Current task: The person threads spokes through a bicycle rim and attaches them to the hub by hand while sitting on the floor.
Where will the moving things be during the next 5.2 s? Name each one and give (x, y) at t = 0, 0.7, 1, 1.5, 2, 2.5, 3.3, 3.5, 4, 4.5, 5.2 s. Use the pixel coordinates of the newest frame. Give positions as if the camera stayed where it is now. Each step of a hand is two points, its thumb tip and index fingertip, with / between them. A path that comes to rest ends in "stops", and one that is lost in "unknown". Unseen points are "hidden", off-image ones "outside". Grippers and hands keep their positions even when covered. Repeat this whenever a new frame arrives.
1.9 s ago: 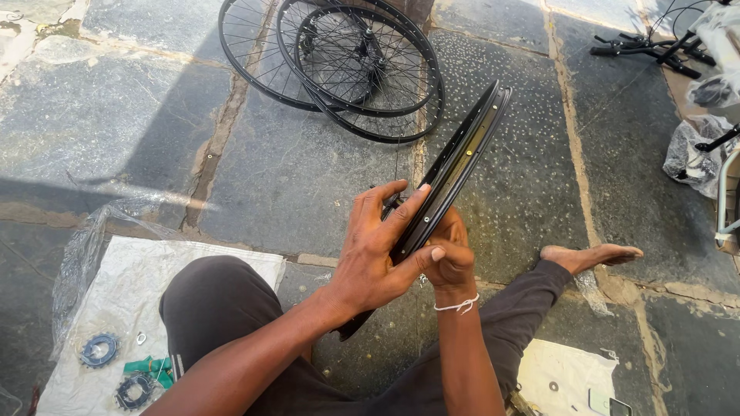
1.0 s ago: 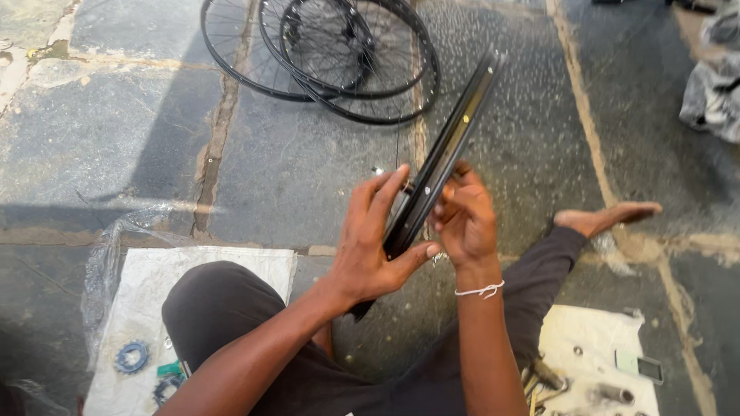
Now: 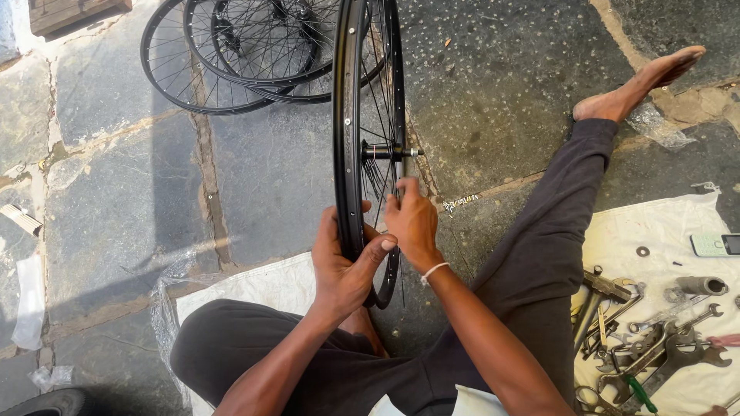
black partly laced bicycle wheel: (372, 150) (363, 135) (362, 192) (354, 214) (337, 239) (364, 235) (371, 218) (370, 221) (360, 226) (352, 215) (345, 235)
small silver spoke nipple: hidden hidden hidden (382, 249) hidden hidden (388, 243) (389, 245) (378, 247) (357, 214) (351, 198)
left hand: (392, 238)/(368, 207) (393, 209)/(368, 189) (411, 266)/(389, 240) (401, 261)/(374, 257) (400, 272)/(381, 258) (370, 275)/(363, 252) (393, 286)/(340, 235) (399, 288)/(346, 234) (385, 290)/(336, 239) (381, 321)/(321, 249) (382, 314)/(350, 287)
right hand: (395, 196)/(402, 189) (447, 200)/(449, 194) (439, 230)/(446, 225) (395, 253)/(388, 242) (373, 279)/(366, 262) (412, 238)/(399, 230) (420, 233)/(390, 212) (413, 241)/(387, 219) (406, 228)/(383, 222) (442, 191)/(444, 184) (435, 240)/(434, 230)

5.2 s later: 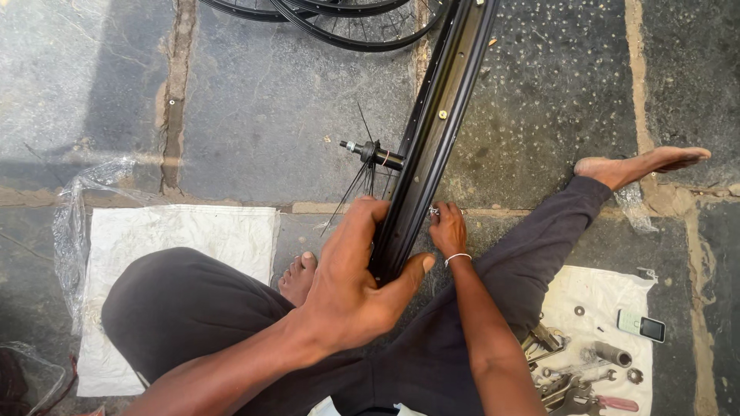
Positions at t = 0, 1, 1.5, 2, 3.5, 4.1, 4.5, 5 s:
black partly laced bicycle wheel: (414, 156) (417, 163) (394, 175) (399, 163) (405, 169) (400, 172) (395, 178) (401, 179)
small silver spoke nipple: (443, 114) (485, 102) (477, 104) (474, 95) (466, 97) (458, 96) (451, 99) hidden
left hand: (423, 260)/(400, 218) (468, 265)/(439, 227) (458, 261)/(449, 218) (414, 218)/(406, 167) (399, 216)/(400, 157) (386, 216)/(387, 156) (384, 218)/(384, 160) (363, 159)/(362, 151)
right hand: (431, 210)/(433, 199) (548, 173)/(566, 147) (438, 227)/(431, 176) (454, 193)/(430, 182) (426, 208)/(408, 189) (424, 209)/(412, 163) (418, 187)/(399, 166) (371, 84)/(396, 72)

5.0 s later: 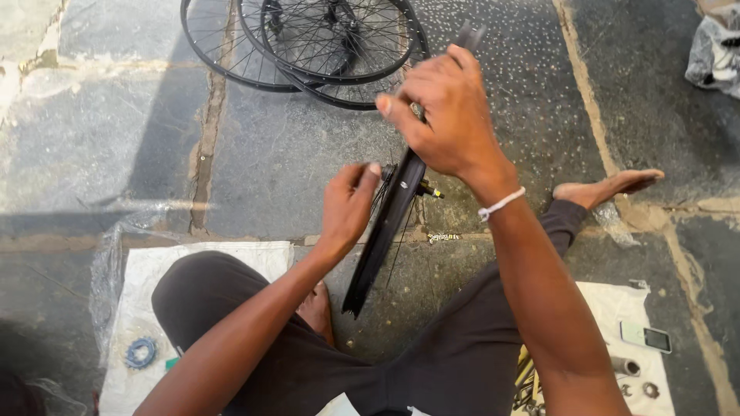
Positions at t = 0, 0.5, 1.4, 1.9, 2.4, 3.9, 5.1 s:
black partly laced bicycle wheel: (407, 176) (419, 169) (432, 158) (419, 161) (402, 160) (406, 160) (397, 168)
left hand: (376, 168)/(374, 167) (389, 229)/(391, 210) (391, 258)/(382, 205) (419, 253)/(405, 220) (415, 232)/(400, 200) (428, 225)/(404, 210) (442, 219)/(425, 190)
right hand: (384, 99)/(399, 95) (393, 103)/(408, 116) (457, 154)/(469, 142) (412, 226)/(399, 224) (386, 203)/(392, 201) (435, 242)/(438, 230) (430, 193)/(423, 158)

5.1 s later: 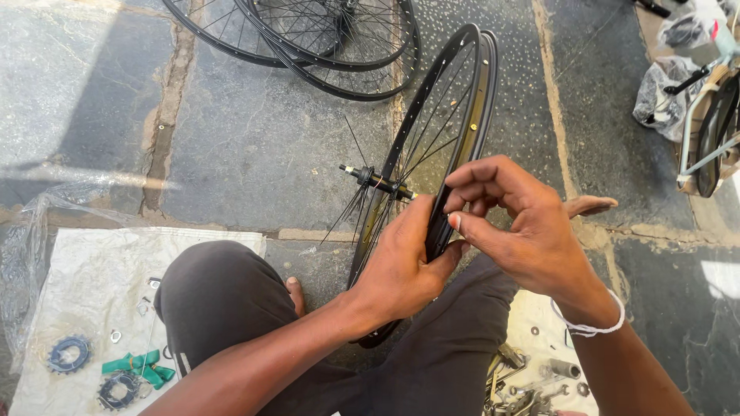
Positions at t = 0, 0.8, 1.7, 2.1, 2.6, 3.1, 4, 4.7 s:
black partly laced bicycle wheel: (419, 187) (412, 182) (415, 184) (419, 188) (422, 187) (429, 177) (449, 156) (448, 176)
small silver spoke nipple: (447, 215) hidden hidden hidden (428, 202) (441, 165) (475, 132) (500, 136)
left hand: (462, 247)/(446, 214) (433, 196)/(424, 192) (426, 200)/(421, 159) (433, 215)/(421, 163) (444, 256)/(423, 172) (414, 292)/(359, 223) (446, 240)/(437, 205) (474, 248)/(462, 217)
right hand: (457, 220)/(453, 182) (439, 197)/(419, 187) (438, 187)/(410, 176) (425, 226)/(409, 195) (433, 209)/(421, 194) (451, 189)/(447, 162) (406, 246)/(411, 229) (521, 201)/(537, 176)

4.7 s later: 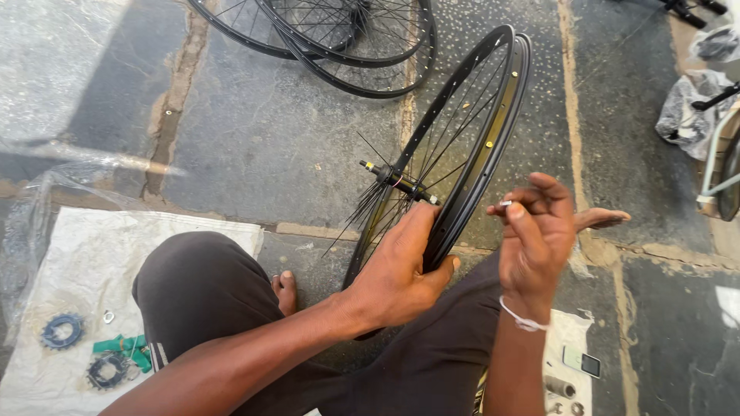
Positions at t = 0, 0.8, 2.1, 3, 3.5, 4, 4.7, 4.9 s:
black partly laced bicycle wheel: (432, 183) (411, 188) (430, 189) (442, 188) (423, 166) (421, 174) (409, 177) (413, 178)
small silver spoke nipple: (489, 144) (483, 138) (471, 142) hidden hidden hidden hidden hidden
left hand: (454, 261)/(444, 227) (444, 259)/(436, 231) (423, 220)/(423, 174) (516, 111)/(475, 116) (485, 84)/(479, 70) (509, 65)/(476, 52) (419, 189)/(413, 135) (426, 188)/(422, 135)
right hand: (513, 213)/(531, 188) (450, 228)/(453, 184) (428, 217)/(412, 202) (470, 228)/(478, 217) (417, 290)/(418, 287) (414, 295)/(412, 292) (425, 258)/(426, 259) (439, 164)/(435, 169)

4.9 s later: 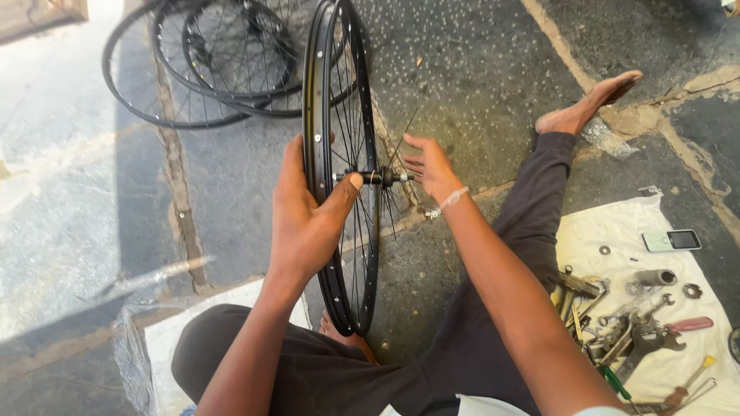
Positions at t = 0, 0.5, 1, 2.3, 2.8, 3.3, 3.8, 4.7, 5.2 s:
black partly laced bicycle wheel: (342, 173) (324, 187) (329, 174) (330, 170) (343, 173) (346, 171) (346, 172) (322, 182) (326, 179)
left hand: (356, 175)/(330, 133) (332, 166)/(312, 154) (347, 158)/(328, 147) (339, 190)/(316, 173) (338, 202)/(317, 180) (338, 202)/(319, 177) (349, 198)/(324, 153) (332, 200)/(292, 163) (335, 200)/(297, 160)
right hand: (407, 134)/(410, 139) (389, 286)/(369, 268) (399, 243)/(383, 221) (423, 156)/(422, 155) (391, 170)/(386, 161) (388, 170)/(380, 161) (380, 174)/(365, 161) (363, 193)/(368, 201) (369, 194)/(374, 201)

